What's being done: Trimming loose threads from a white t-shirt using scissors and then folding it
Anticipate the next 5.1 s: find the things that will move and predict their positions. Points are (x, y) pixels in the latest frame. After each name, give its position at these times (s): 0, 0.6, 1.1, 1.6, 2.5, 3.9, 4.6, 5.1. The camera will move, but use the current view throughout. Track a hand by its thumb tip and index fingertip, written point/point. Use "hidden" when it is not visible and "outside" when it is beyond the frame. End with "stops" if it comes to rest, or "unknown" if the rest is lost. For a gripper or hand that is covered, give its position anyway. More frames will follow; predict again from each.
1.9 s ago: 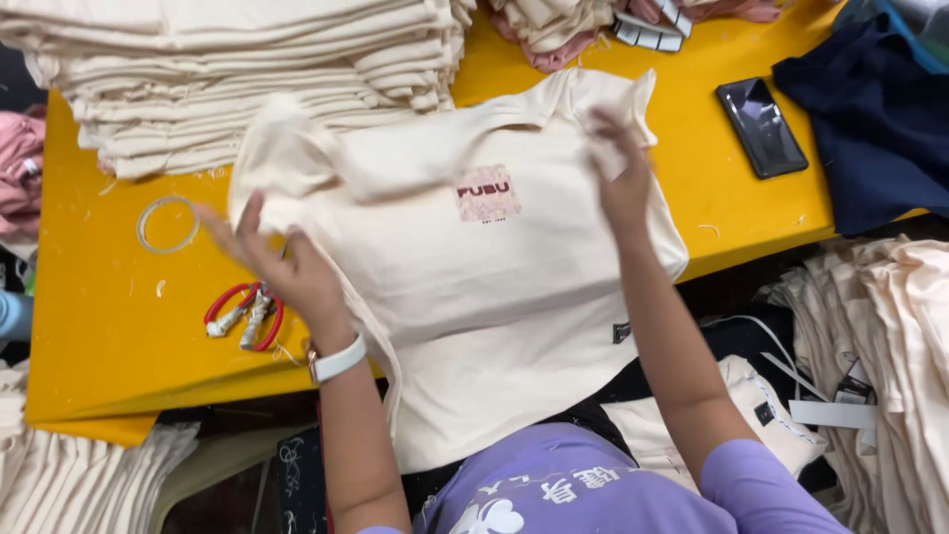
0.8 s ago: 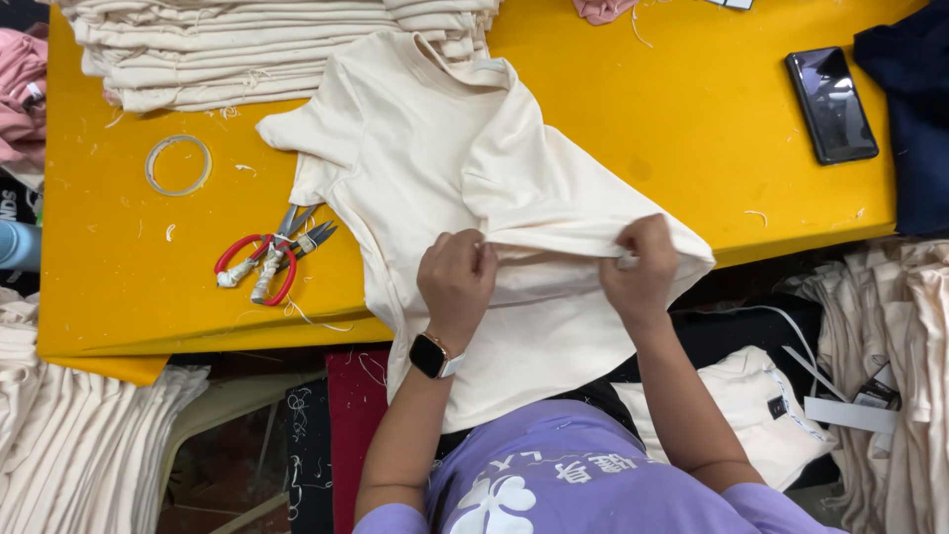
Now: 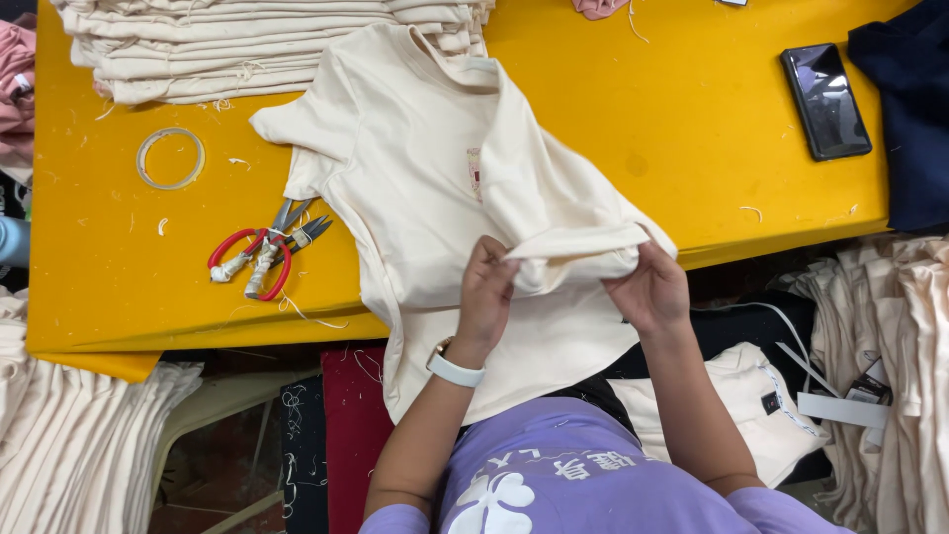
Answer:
cream FUBU t-shirt: (482, 237) (482, 243) (479, 242) (474, 244) (476, 257) (524, 260) (528, 268) (531, 260)
left hand: (507, 256)/(495, 260) (436, 253)/(437, 209) (439, 260)/(433, 210) (430, 261)/(459, 263) (471, 270)/(470, 240) (368, 158)/(374, 150) (442, 100)/(424, 101) (352, 153)/(341, 149)
right hand: (644, 237)/(621, 222) (657, 242)/(638, 208) (669, 243)/(645, 210) (685, 240)/(650, 226) (629, 224)/(627, 219) (687, 119)/(684, 104) (629, 57)/(619, 60) (694, 113)/(709, 101)

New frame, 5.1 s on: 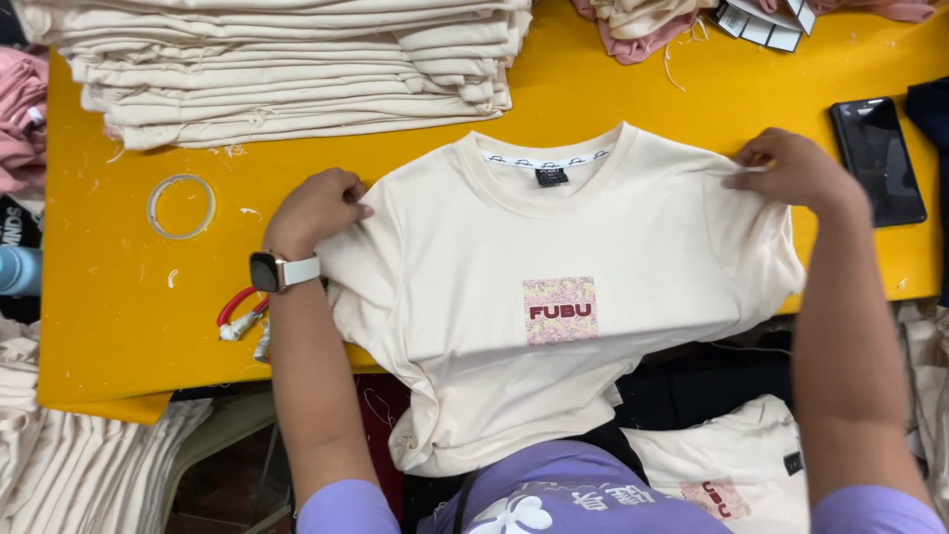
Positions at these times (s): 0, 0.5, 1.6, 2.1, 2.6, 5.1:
cream FUBU t-shirt: (549, 326) hidden (546, 298) (586, 257) (559, 279) (565, 298)

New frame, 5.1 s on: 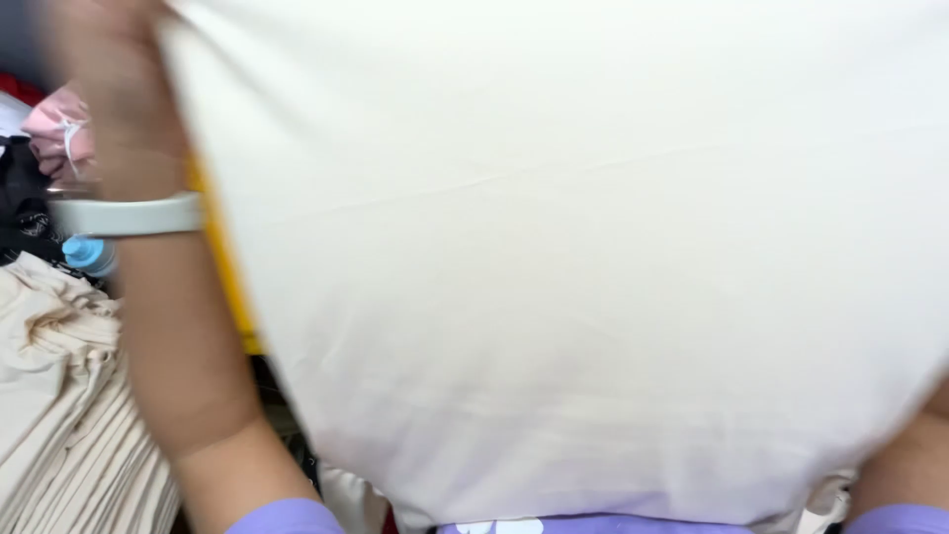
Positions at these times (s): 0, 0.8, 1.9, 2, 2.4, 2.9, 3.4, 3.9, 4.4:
cream FUBU t-shirt: (564, 297) (528, 302) (542, 291) (547, 294) (547, 294) (550, 296) (542, 238) (535, 203) (547, 210)
right hand: (922, 29)/(925, 26) (676, 141)/(689, 145) (718, 262)/(734, 266) (714, 257)/(730, 259) (708, 255)/(724, 260) (706, 260)/(723, 260) (757, 179)/(767, 165) (735, 172)/(728, 155) (770, 243)/(788, 234)

